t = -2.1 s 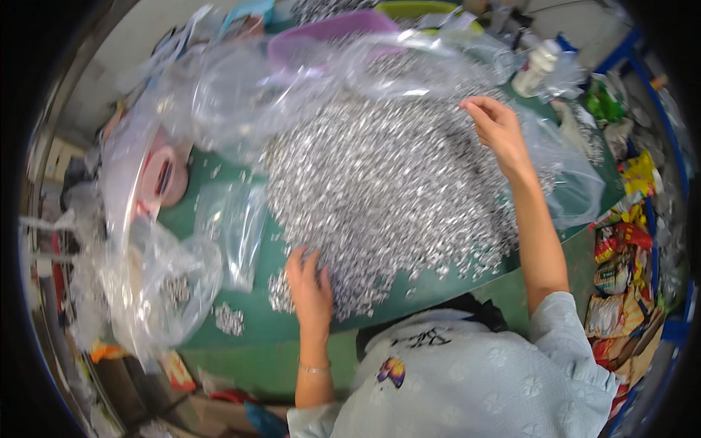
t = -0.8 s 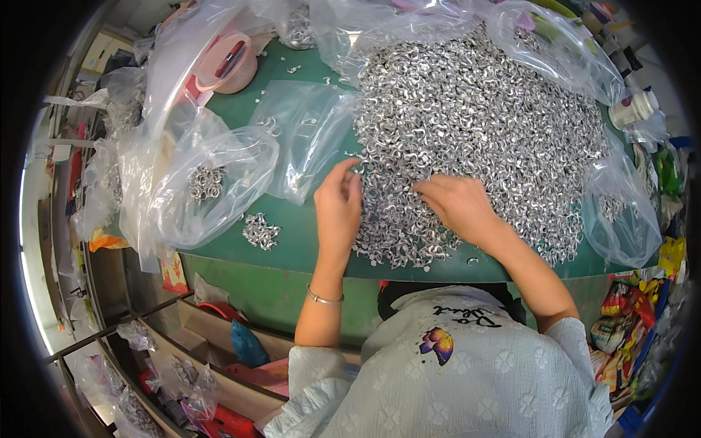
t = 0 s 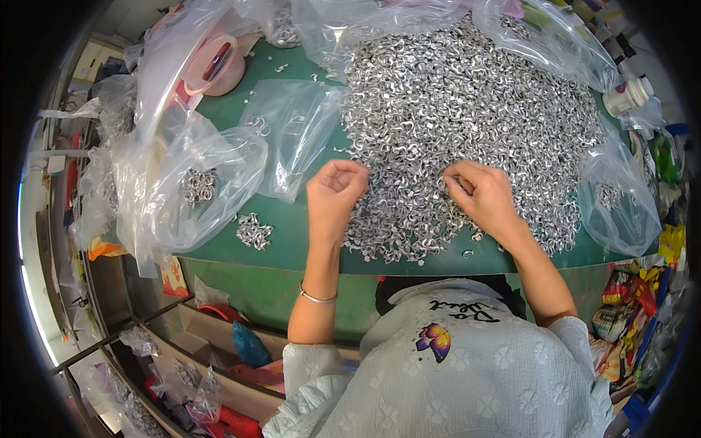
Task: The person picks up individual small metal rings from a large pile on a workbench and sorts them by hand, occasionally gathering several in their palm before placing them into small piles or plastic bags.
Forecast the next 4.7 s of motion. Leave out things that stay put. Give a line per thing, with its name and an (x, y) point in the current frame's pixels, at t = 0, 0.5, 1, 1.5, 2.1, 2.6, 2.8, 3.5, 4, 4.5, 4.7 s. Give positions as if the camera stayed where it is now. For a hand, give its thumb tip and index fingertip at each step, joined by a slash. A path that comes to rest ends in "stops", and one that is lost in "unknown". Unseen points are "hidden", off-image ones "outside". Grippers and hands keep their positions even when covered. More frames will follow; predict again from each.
bunch of small silver metal rings: hidden (425, 200) (420, 209) (338, 152) (349, 165) (350, 170) (342, 185) (359, 200) (369, 208) (394, 225) (391, 228)
small silver metal ring: hidden hidden hidden hidden hidden hidden hidden (388, 185) (402, 194) stops
left hand: (363, 173)/(363, 168) (418, 205)/(422, 190) (410, 205)/(416, 198) (348, 141)/(344, 141) (361, 151)/(361, 151) (367, 159)/(360, 161) (365, 173)/(362, 174) (380, 189)/(386, 186) (392, 194)/(399, 192) (389, 194)/(402, 200) (387, 197)/(402, 202)
right hand: (453, 178)/(450, 175) (439, 196)/(438, 198) (430, 200)/(428, 199) (428, 199)/(422, 195) (446, 185)/(428, 183) (447, 191)/(433, 189) (445, 189)/(431, 187) (412, 193)/(401, 200) (411, 198)/(406, 200) (410, 210)/(405, 196) (418, 209)/(414, 197)

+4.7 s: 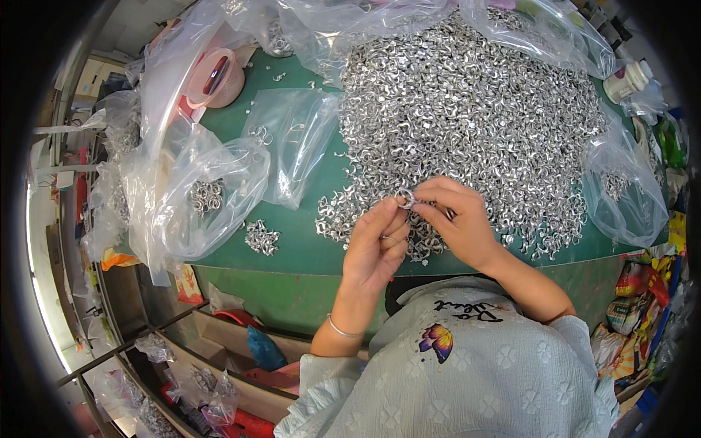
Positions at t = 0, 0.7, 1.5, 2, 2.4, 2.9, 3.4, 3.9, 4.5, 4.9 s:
bunch of small silver metal rings: (392, 230) (404, 233) (385, 234) (389, 241) hidden hidden hidden hidden (389, 203) (388, 202)
few small silver metal rings: hidden hidden hidden hidden hidden hidden hidden hidden (453, 157) (438, 158)
small silver metal ring: (404, 199) (411, 210) (418, 218) (419, 219) (442, 192) outside hidden hidden hidden hidden
left hand: (387, 200)/(401, 204) (396, 211)/(408, 212) (405, 217)/(411, 217) (421, 233)/(419, 233) (383, 204)/(392, 207) (390, 209)/(397, 211) (415, 206)/(423, 208) (407, 196)/(409, 192) (386, 192)/(399, 185) (377, 191)/(392, 183)
right hand: (418, 210)/(414, 198) (429, 204)/(424, 204) (430, 214)/(435, 208) (432, 216)/(439, 213) (448, 192)/(444, 192) outside (440, 203)/(431, 212) (450, 163)/(450, 155) (452, 139)/(445, 138) (421, 161)/(426, 154)

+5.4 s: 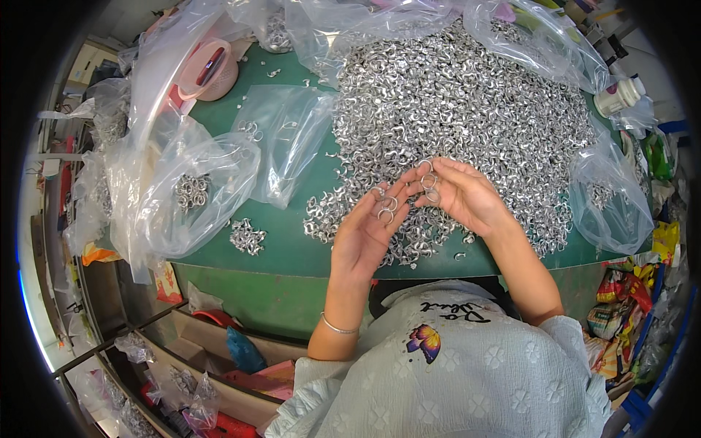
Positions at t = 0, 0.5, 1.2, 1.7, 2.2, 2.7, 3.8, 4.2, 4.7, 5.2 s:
bunch of small silver metal rings: (386, 207) (405, 212) (410, 212) (408, 210) (406, 207) (407, 216) (401, 220) (403, 227) (404, 229) (399, 232)
few small silver metal rings: (429, 184) (431, 180) (433, 175) (431, 186) (445, 188) hidden (436, 235) (444, 214) (451, 213) hidden
left hand: (370, 194)/(386, 186) (388, 189)/(404, 181) (400, 193)/(418, 182) (394, 195)/(411, 173) (382, 200)/(405, 167) (384, 192)/(415, 169) (390, 197)/(403, 190) (400, 204)/(411, 185) (396, 203)/(412, 192) (395, 208)/(405, 197)
right hand: (438, 161)/(421, 169) (407, 204)/(395, 206) (429, 188)/(429, 174) (431, 194)/(429, 185) (452, 178)/(438, 173) (409, 222)/(412, 204) (434, 239)/(412, 214) (431, 217)/(426, 217) (437, 212)/(431, 215) outside

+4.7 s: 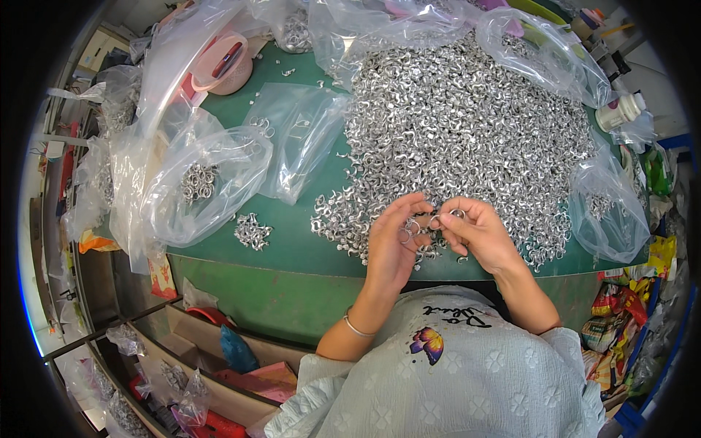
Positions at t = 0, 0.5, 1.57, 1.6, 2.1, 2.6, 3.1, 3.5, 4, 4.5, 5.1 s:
bunch of small silver metal rings: (411, 230) (405, 233) hidden hidden (346, 185) (363, 214) (359, 226) (358, 228) (377, 229) hidden hidden
small handful of silver metal rings: hidden hidden hidden hidden hidden hidden hidden hidden (434, 168) (450, 179) (429, 173)
left hand: (404, 204)/(420, 194) (403, 210)/(412, 199) (370, 206)/(379, 207) (366, 203)/(374, 204) (370, 171)/(366, 171) (358, 195)/(364, 206) (355, 210)/(352, 222) (354, 217)/(352, 221) (377, 209)/(386, 199) (384, 210)/(394, 198) (384, 215)/(394, 203)
right hand: (443, 214)/(438, 218) (499, 8)/(488, 12) (437, 206)/(439, 197) (438, 209)/(439, 200) (418, 165)/(408, 165) (405, 184)/(401, 160) (412, 176)/(412, 151) (422, 215)/(419, 192) (435, 166)/(434, 174) (426, 166)/(419, 164) (419, 167)/(423, 167)

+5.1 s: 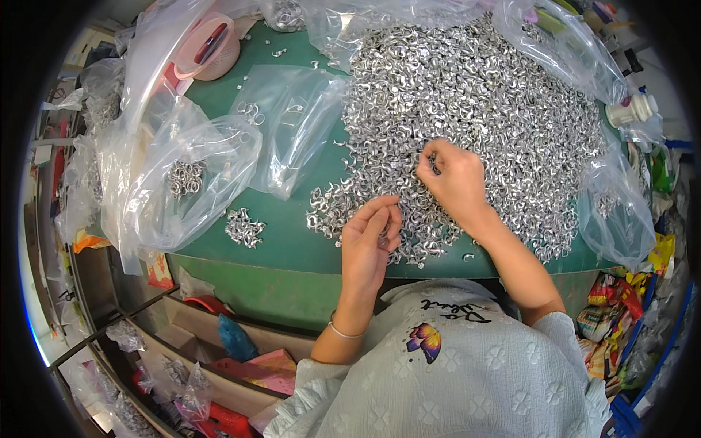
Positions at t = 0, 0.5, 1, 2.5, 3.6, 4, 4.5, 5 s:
bunch of small silver metal rings: hidden (414, 235) (429, 265) (442, 284) (453, 287) (441, 274) (444, 283) (448, 292)
small handful of silver metal rings: (435, 164) (470, 215) (486, 211) (474, 228) hidden hidden hidden hidden
left hand: (386, 211)/(397, 197) (411, 211)/(428, 198) (428, 244)/(450, 243) (449, 259)/(467, 266) (460, 258)/(477, 262) (447, 253)/(454, 240) (450, 258)/(465, 250) (462, 277)/(476, 261)
right hand: (424, 157)/(429, 158) (444, 212)/(441, 215) (478, 216)/(479, 206) (468, 229)/(471, 226) (488, 238)/(482, 257) (496, 229)/(497, 190) (531, 233)/(519, 223) (497, 230)/(485, 229)

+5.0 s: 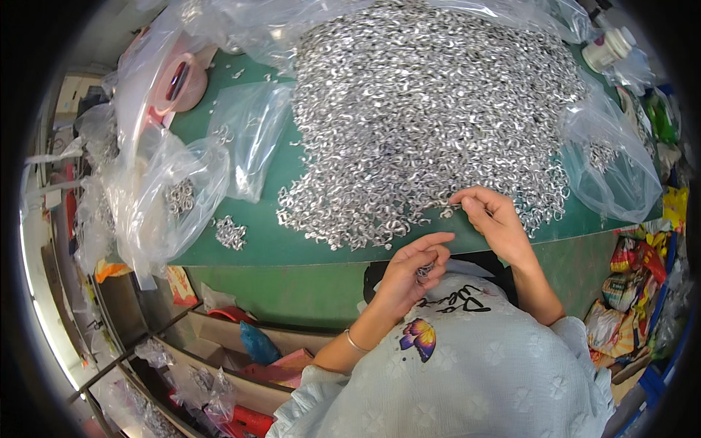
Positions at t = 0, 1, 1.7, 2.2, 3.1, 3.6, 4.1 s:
bunch of small silver metal rings: (423, 272) hidden hidden hidden hidden (395, 267) (390, 271)
small handful of silver metal rings: hidden hidden hidden (417, 180) (450, 183) (462, 197) (508, 202)
left hand: (435, 255)/(451, 236) (378, 247)/(392, 235) (380, 243)/(395, 235) (382, 244)/(397, 235) (383, 241)/(398, 233) (395, 243)/(417, 240) (398, 249)/(416, 238)
right hand: (464, 200)/(453, 201) (394, 191)/(367, 168) (431, 186)/(411, 178) (399, 185)/(401, 179) (424, 178)/(427, 174) (458, 171)/(437, 180) (482, 189)/(475, 189)

